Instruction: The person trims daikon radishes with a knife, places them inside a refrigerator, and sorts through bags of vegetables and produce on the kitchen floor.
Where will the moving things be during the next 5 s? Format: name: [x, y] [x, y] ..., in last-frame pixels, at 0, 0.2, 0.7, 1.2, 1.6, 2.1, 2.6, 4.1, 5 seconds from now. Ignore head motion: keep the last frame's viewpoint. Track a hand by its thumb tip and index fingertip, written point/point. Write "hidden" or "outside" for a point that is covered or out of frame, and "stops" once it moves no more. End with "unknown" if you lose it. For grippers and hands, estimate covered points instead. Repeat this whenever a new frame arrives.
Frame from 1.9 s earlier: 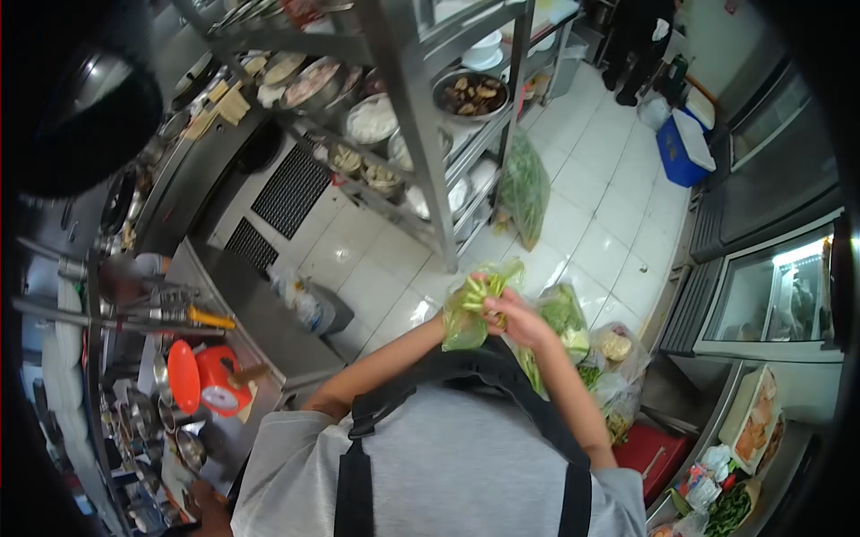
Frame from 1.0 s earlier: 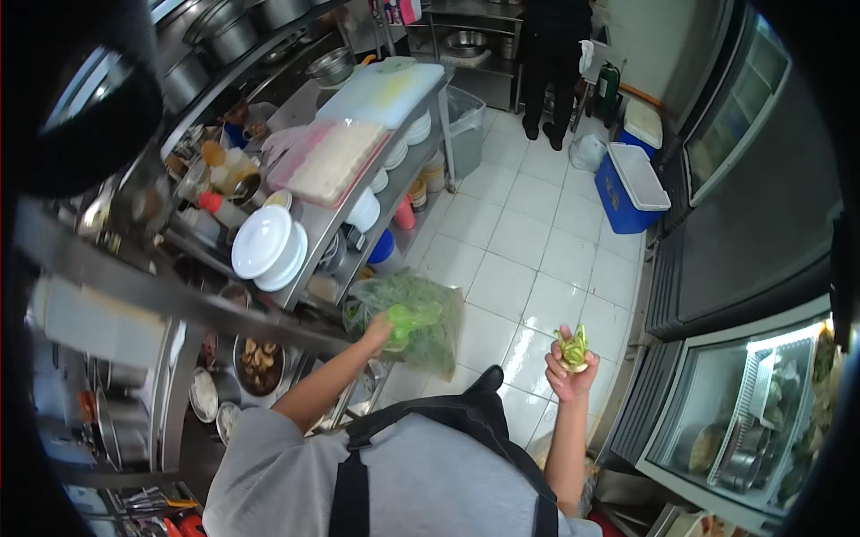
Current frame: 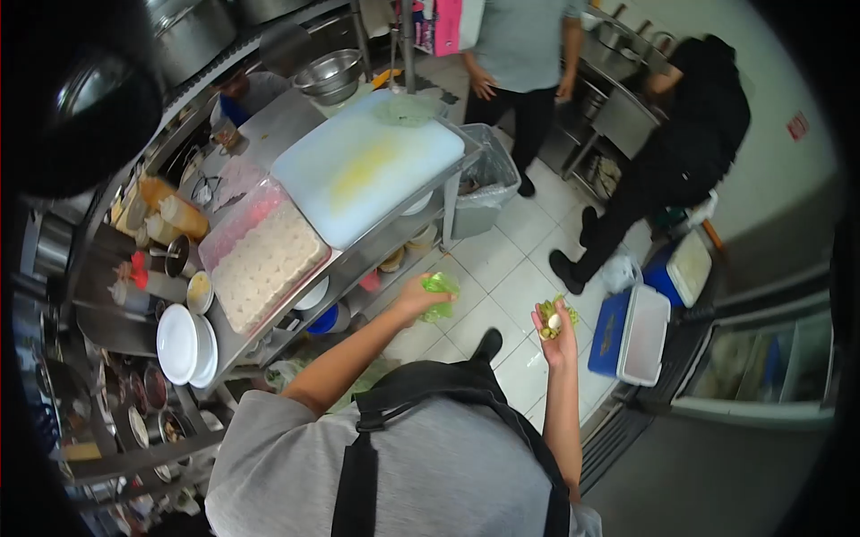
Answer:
small green plastic bag: [438, 295] [454, 274] [461, 197] [487, 82] [397, 73] hidden hidden hidden hidden
handful of green vegetable trimmings: [552, 318] [545, 238] hidden hidden hidden hidden hidden hidden hidden
left hand: [450, 296]/[447, 282] [460, 272]/[457, 257] [463, 191]/[442, 171] [449, 134]/[432, 120] [396, 171]/[376, 168] [382, 185]/[364, 185] [338, 430]/[315, 427] outside outside
right hand: [558, 304]/[556, 297] [548, 220]/[540, 220] [478, 206]/[455, 174] [494, 88]/[491, 83] [439, 54]/[438, 53] [389, 141]/[384, 138] [385, 316]/[384, 319] [240, 493]/[242, 491] outside/[218, 536]

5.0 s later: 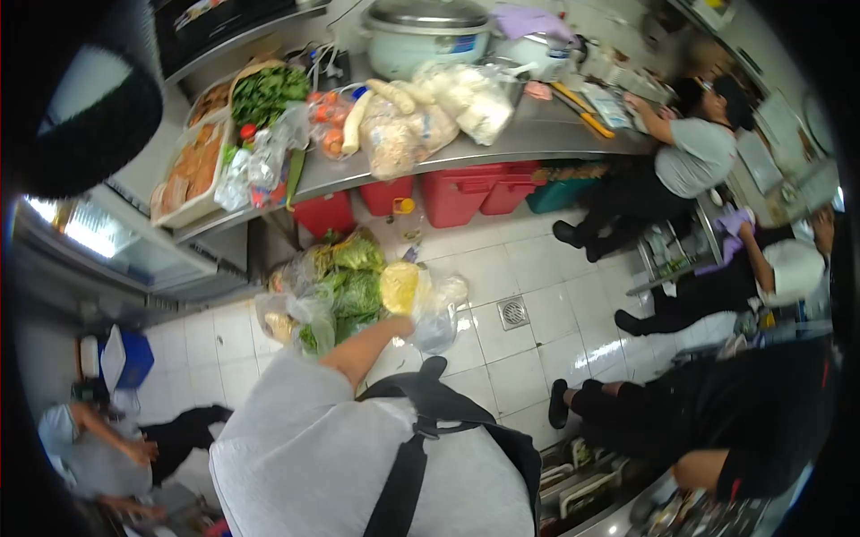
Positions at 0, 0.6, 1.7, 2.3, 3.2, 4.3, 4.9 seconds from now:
long curved white daikon radish: [355, 121] [355, 121] [340, 128] [268, 297] [230, 380] [226, 332] [67, 287]
pair of slim daikon radishes: [399, 94] [399, 94] [389, 96] [390, 102] [263, 353] [227, 314] [47, 296]
glass refrigerator door: [101, 239] [101, 239] [101, 239] [101, 239] [101, 239] [101, 239] [80, 196]
left hand: [411, 334]/[406, 334] [404, 380]/[399, 382] [336, 139]/[350, 141] [297, 359]/[295, 347] [265, 432]/[261, 420] [94, 262]/[87, 251] [44, 238]/[38, 229]
right hand: [501, 441]/[498, 442] [550, 270]/[546, 276] [405, 121]/[416, 99] [406, 135]/[419, 117] [272, 382]/[275, 381] [221, 344]/[230, 328] [68, 340]/[69, 311]

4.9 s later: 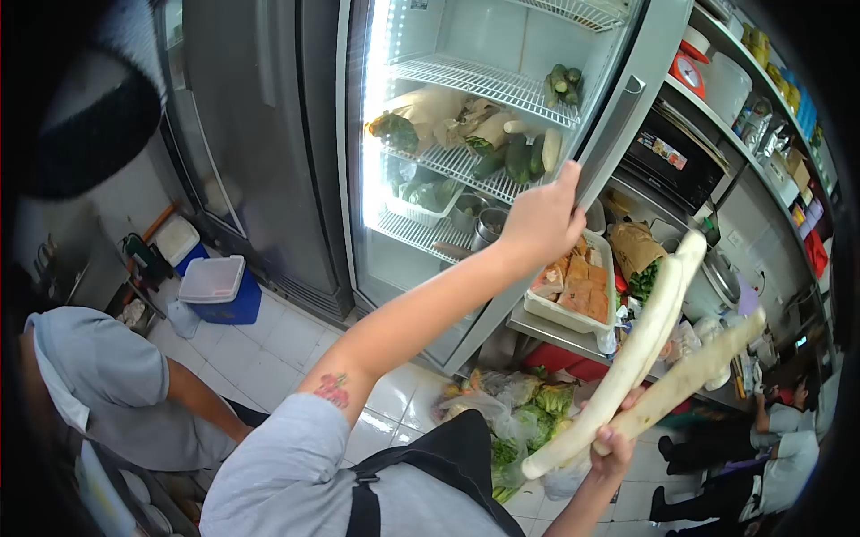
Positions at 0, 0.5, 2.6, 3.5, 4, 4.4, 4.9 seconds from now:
long curved white daikon radish: [632, 362] [508, 146] hidden hidden hidden hidden hidden
pair of slim daikon radishes: [685, 379] [544, 87] hidden hidden hidden hidden hidden
glass refrigerator door: [477, 161] [262, 180] [308, 187] stops
left hand: [582, 210]/[571, 172] [189, 289]/[184, 239] unknown
right hand: [604, 432]/[625, 397] [524, 135]/[517, 118] unknown

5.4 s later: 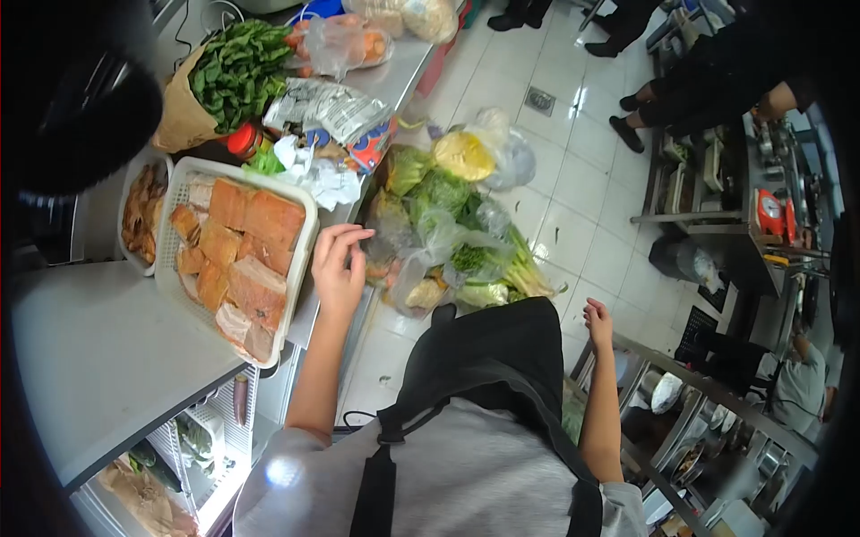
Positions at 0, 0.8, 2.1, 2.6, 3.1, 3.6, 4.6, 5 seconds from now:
yellow plastic bag: [464, 156] [464, 156] [464, 156] [466, 154] [490, 126] [546, 62] outside hidden
left hand: [358, 247]/[369, 234] [495, 305]/[494, 315] [493, 169]/[485, 181] [468, 167]/[466, 176] [482, 124]/[483, 127] [536, 61]/[532, 54] [459, 172]/[454, 174] [462, 178]/[459, 180]
right hand: [588, 306]/[586, 300] [674, 172]/[669, 174] [527, 125]/[507, 121] [510, 154]/[502, 154] [489, 120]/[482, 120] [517, 49]/[506, 46] outside [507, 111]/[493, 106]

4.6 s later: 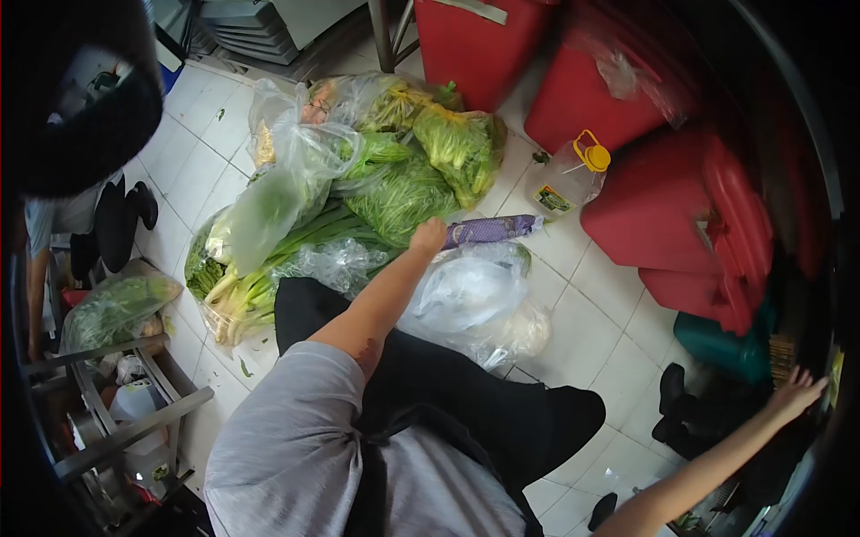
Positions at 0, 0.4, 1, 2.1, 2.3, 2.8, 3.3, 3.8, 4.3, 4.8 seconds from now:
bag of long green beans: [402, 196] [402, 196] [406, 199] [614, 223] [645, 156] [675, 41] hidden hidden hidden hidden
left hand: [439, 239]/[438, 232] [425, 239]/[424, 236] [432, 231]/[423, 236] [518, 204]/[571, 151] unknown
right hand: [819, 375]/[816, 373] [536, 344]/[551, 319] [483, 355]/[480, 338] [619, 222]/[605, 203] [632, 162]/[618, 149] [675, 44]/[671, 43] [700, 57]/[705, 55] [491, 242]/[491, 211] [428, 336]/[436, 310] [469, 298]/[471, 301]

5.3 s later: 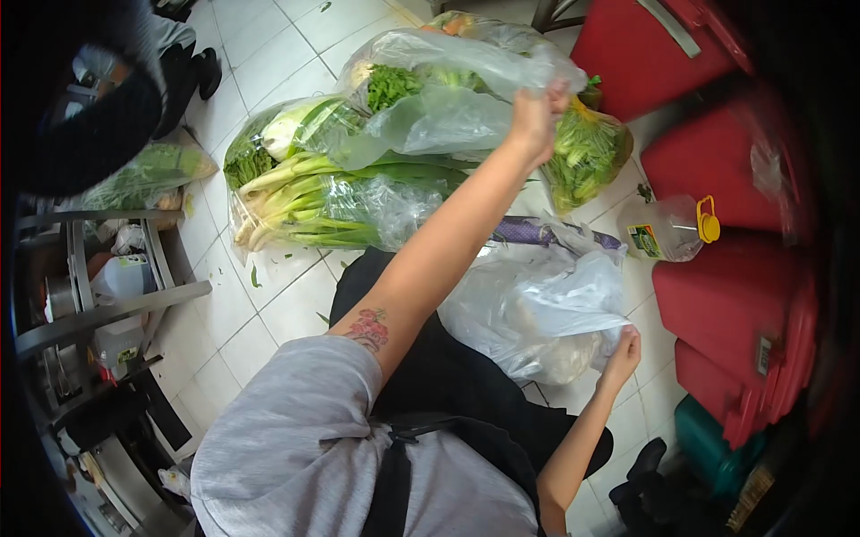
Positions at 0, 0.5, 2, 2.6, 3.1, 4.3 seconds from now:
large clear bag with leafy herbs: [437, 97] [466, 92] [439, 89] stops
white translucent plastic bag: [544, 309] [521, 309] stops
left hand: [553, 76]/[561, 88] [548, 120]/[546, 109] [533, 252]/[538, 233] unknown
right hand: [621, 328]/[623, 321] [528, 279]/[539, 258] [621, 354]/[623, 343] unknown

